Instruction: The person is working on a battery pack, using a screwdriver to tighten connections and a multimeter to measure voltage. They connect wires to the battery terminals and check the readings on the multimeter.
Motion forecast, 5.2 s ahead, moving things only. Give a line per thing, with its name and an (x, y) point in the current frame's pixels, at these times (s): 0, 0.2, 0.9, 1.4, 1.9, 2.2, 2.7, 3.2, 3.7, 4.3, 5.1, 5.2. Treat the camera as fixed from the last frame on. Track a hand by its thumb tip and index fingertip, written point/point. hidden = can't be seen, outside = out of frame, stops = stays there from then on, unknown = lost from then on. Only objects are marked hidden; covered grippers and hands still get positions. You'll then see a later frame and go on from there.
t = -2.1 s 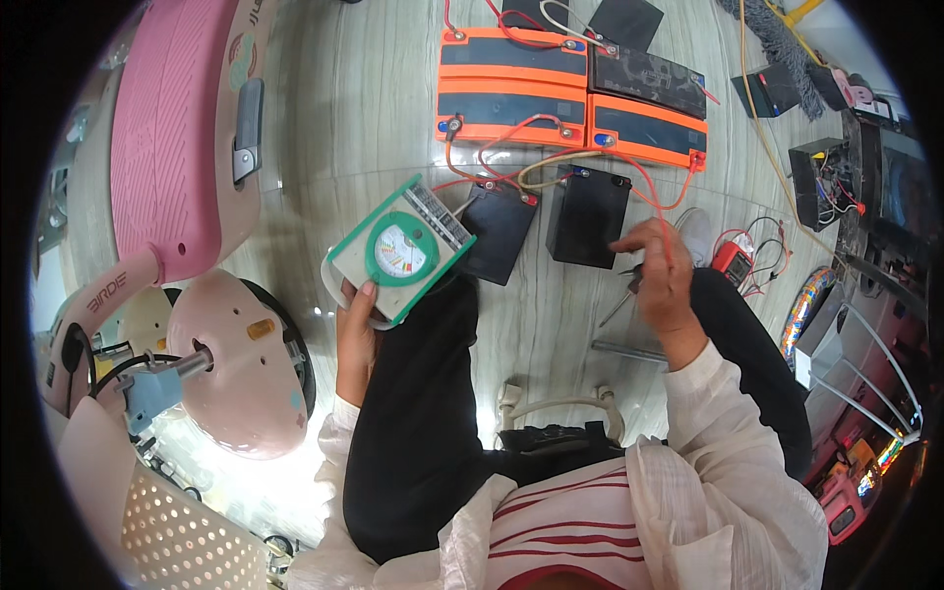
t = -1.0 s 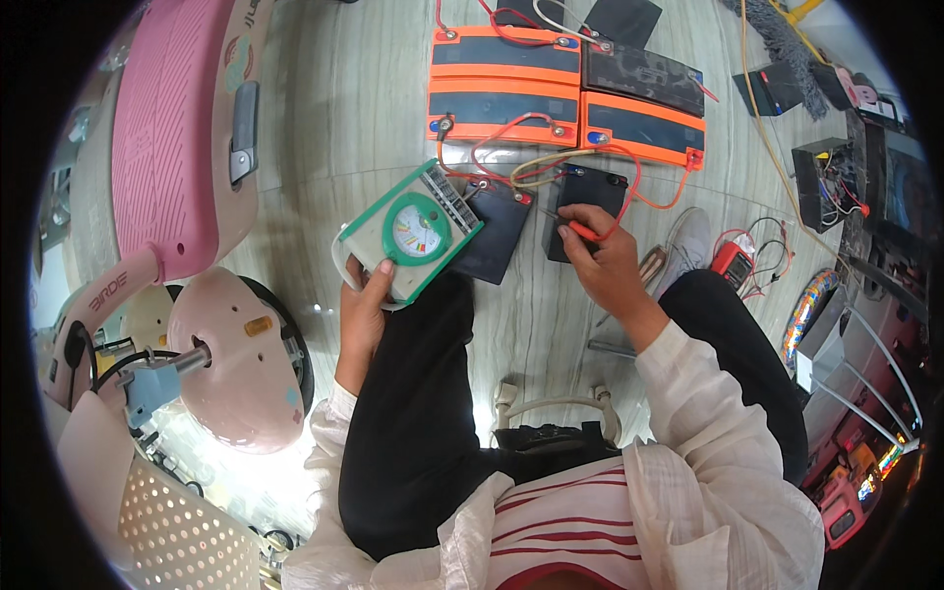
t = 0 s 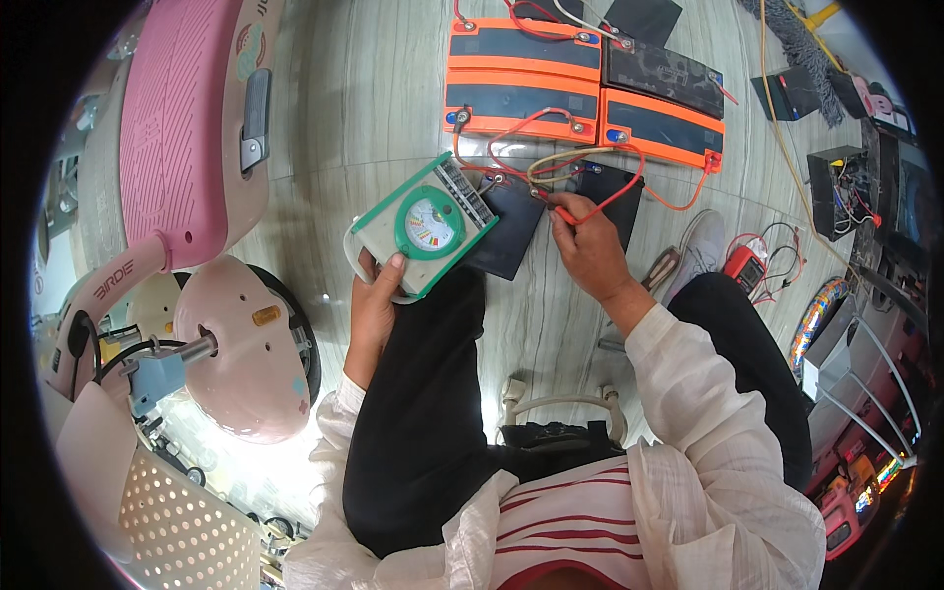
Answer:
green analog battery tester: (425, 227) (424, 226) (422, 226) (423, 227) (422, 227) (423, 227) (421, 226) (425, 232) (428, 262) (548, 227) (560, 228) (558, 228)
red test probe with lead: (563, 214) (561, 214) (557, 215) (567, 220) (561, 218) (559, 218) (554, 217) (557, 222) (700, 255) (690, 249) (691, 240) (682, 247)
left hand: (394, 254)/(387, 229) (393, 254)/(388, 231) (391, 252)/(388, 229) (389, 253)/(389, 230) (390, 253)/(389, 233) (390, 252)/(391, 232) (388, 252)/(390, 232) (351, 252)/(383, 239) (382, 290)/(388, 256) (527, 259)/(496, 227) (552, 268)/(509, 222) (551, 266)/(505, 212)
right hand: (555, 216)/(555, 198) (551, 217)/(552, 198) (549, 218)/(551, 199) (558, 224)/(560, 204) (551, 221)/(555, 201) (550, 221)/(552, 201) (546, 219)/(550, 201) (548, 224)/(550, 205) (702, 240)/(708, 225) (680, 239)/(683, 226) (682, 233)/(688, 216) (674, 235)/(680, 217)

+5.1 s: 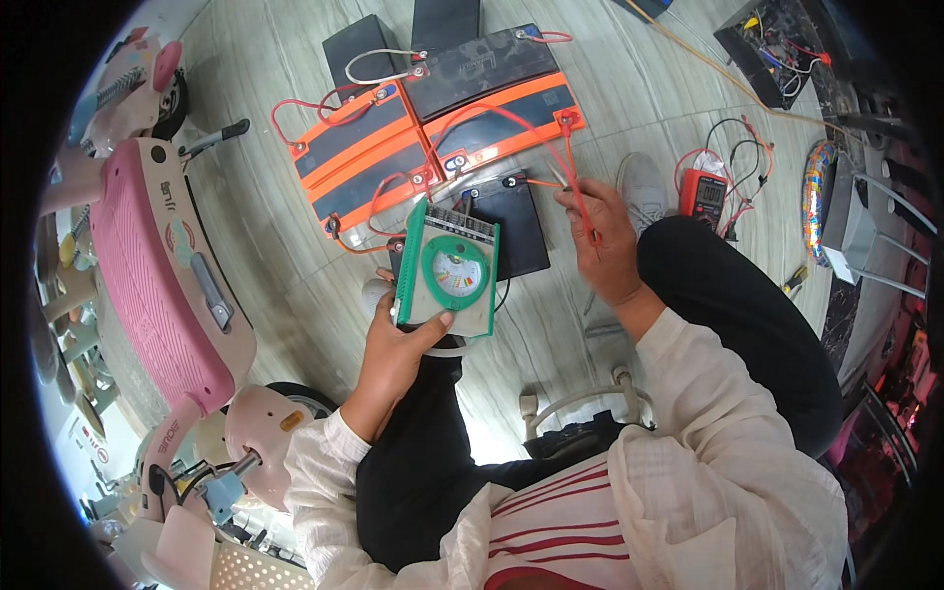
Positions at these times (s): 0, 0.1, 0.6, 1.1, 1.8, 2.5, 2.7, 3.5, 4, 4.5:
green analog battery tester: (453, 271) (452, 272) (452, 269) (452, 269) (453, 267) (396, 295) (342, 327) (368, 493) (436, 459) (449, 523)
red test probe with lead: (584, 215) (578, 228) (574, 215) (557, 210) (545, 204) (478, 260) (519, 345) hidden hidden (887, 333)
left hand: (449, 316)/(415, 284) (449, 313)/(409, 278) (449, 312)/(412, 272) (445, 310)/(408, 271) (445, 307)/(414, 274) (367, 331)/(356, 299) (305, 400)/(298, 352) (330, 552)/(303, 482) (339, 513)/(363, 432) (385, 589)/(368, 496)
right hand: (574, 212)/(566, 195) (565, 219)/(557, 201) (560, 221)/(554, 200) (547, 213)/(544, 192) (535, 209)/(533, 190) (487, 268)/(477, 242) (533, 361)/(532, 336) outside/(506, 558) outside/(521, 569) (907, 340)/(865, 302)

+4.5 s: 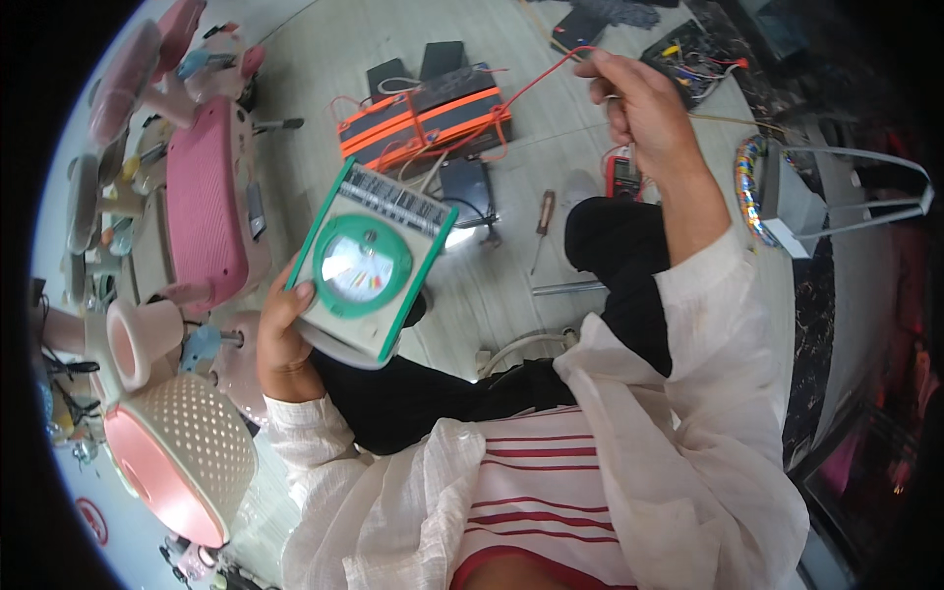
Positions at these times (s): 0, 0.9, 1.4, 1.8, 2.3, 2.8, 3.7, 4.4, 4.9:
red test probe with lead: (608, 71) (574, 82) (564, 89) (560, 94) (556, 98) (555, 101) (549, 110) stops
left hand: (302, 286)/(326, 243) (321, 265)/(321, 243) (325, 271)/(319, 246) (329, 271)/(323, 247) (329, 273)/(322, 247) (328, 273)/(320, 248) (334, 274)/(322, 251) stops
right hand: (602, 54)/(577, 68) (545, 81)/(548, 87) (536, 87)/(543, 94) (534, 91)/(540, 101) (528, 98)/(538, 103) (527, 102)/(538, 106) (522, 110)/(533, 112) stops

